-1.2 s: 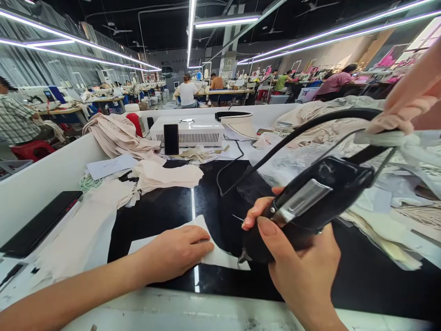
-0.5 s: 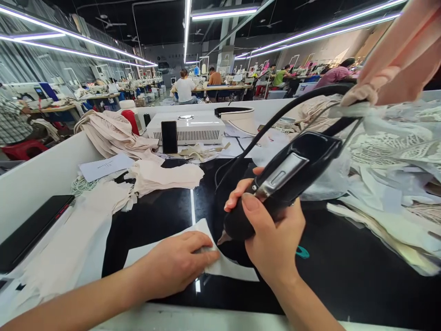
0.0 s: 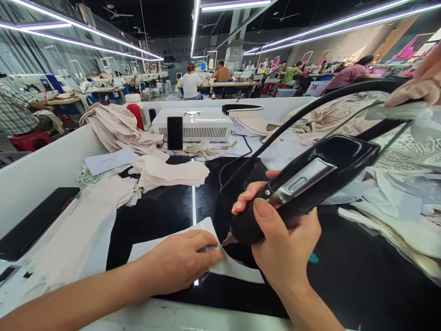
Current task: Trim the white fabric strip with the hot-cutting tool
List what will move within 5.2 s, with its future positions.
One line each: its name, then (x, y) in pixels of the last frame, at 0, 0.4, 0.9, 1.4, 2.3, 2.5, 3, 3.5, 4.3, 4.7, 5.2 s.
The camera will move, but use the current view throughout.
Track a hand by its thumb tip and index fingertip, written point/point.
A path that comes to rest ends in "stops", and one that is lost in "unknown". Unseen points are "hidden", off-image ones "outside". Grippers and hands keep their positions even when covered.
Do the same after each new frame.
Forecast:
black hot-cutting tool: (303, 187) (306, 189) (309, 196) (360, 212) (336, 211) (334, 212) (321, 206) (307, 203) (224, 172) stops
white curved fabric piece: (201, 241) (201, 242) (199, 242) (195, 241) (188, 244) (189, 244) (189, 245) (203, 249) (196, 245) (185, 249) (181, 266)
teal thread snips: (312, 257) hidden hidden hidden hidden hidden hidden hidden (277, 237) (272, 240) (253, 226)
left hand: (205, 258)/(221, 259) (207, 257)/(221, 258) (207, 258)/(220, 260) (219, 263)/(228, 268) (220, 272)/(231, 273) (220, 272)/(231, 274) (223, 272)/(230, 275) (211, 242)/(220, 244) (203, 224)/(207, 225) (209, 236)/(207, 244) (205, 261)/(198, 252)
right hand: (247, 194)/(268, 178) (249, 194)/(269, 180) (253, 199)/(274, 184) (286, 215)/(304, 195) (270, 213)/(296, 193) (266, 214)/(294, 196) (262, 207)/(286, 192) (258, 206)/(273, 199) (310, 258)/(306, 252) (305, 261)/(285, 254) (264, 239)/(262, 235)

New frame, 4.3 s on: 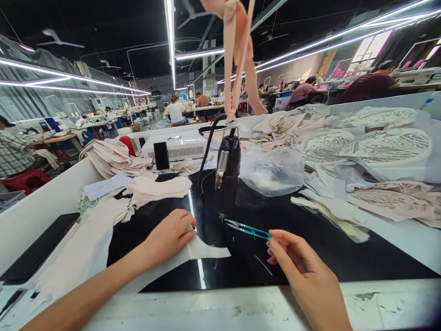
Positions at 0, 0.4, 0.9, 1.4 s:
white curved fabric piece: (186, 250) (177, 256) (173, 269) (167, 303)
teal thread snips: (249, 230) (245, 232) (233, 225) (231, 225)
left hand: (191, 231)/(194, 231) (197, 240)/(196, 249) (193, 261)/(187, 255) (206, 283)/(176, 271)
right hand: (268, 239)/(270, 237) (261, 240)/(255, 241) (239, 233)/(240, 231) (233, 232)/(235, 225)

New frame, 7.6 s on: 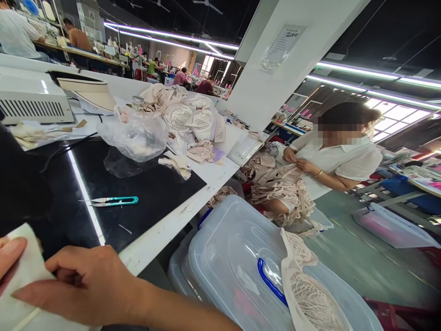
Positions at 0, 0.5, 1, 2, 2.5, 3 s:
white curved fabric piece: (29, 290) (48, 301) outside outside outside outside
right hand: outside/(55, 285) (37, 264)/(82, 268) outside unknown

